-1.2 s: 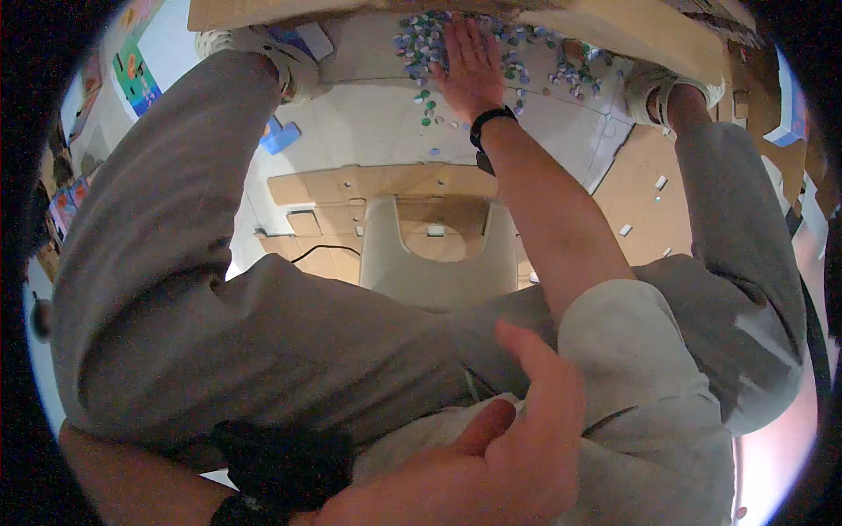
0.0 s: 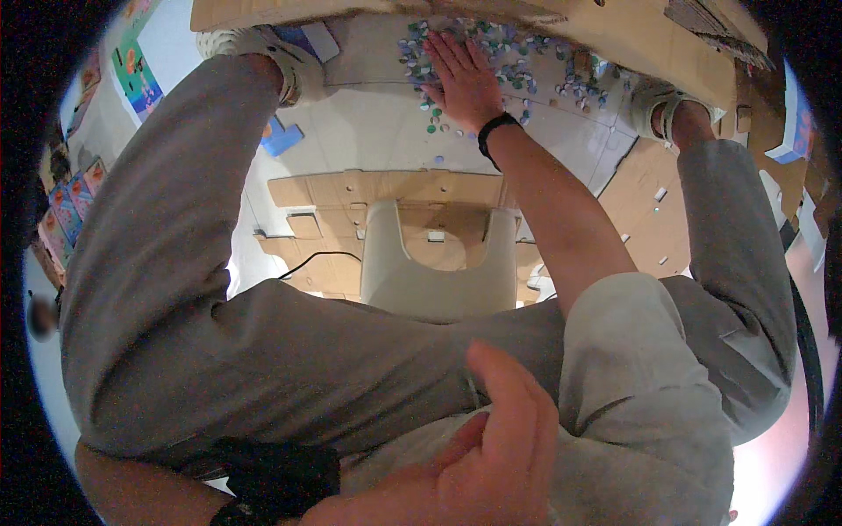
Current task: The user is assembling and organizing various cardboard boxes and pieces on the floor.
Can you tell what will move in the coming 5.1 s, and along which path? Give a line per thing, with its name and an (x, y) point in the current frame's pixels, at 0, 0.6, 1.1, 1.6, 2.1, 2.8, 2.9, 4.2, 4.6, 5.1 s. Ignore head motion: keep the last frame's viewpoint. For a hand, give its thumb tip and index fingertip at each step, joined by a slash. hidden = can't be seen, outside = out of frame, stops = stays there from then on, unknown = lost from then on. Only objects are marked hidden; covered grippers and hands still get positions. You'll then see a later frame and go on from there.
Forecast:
pile of small colorful cardboard discs: (467, 70) (468, 70) (468, 68) hidden hidden (505, 48) stops
left hand: (496, 408)/(493, 371) (485, 422)/(487, 384) (490, 414)/(492, 376) (616, 475)/(660, 456) unknown
right hand: (427, 83)/(432, 43) (444, 82)/(453, 43) (444, 79)/(454, 40) (441, 22)/outside unknown

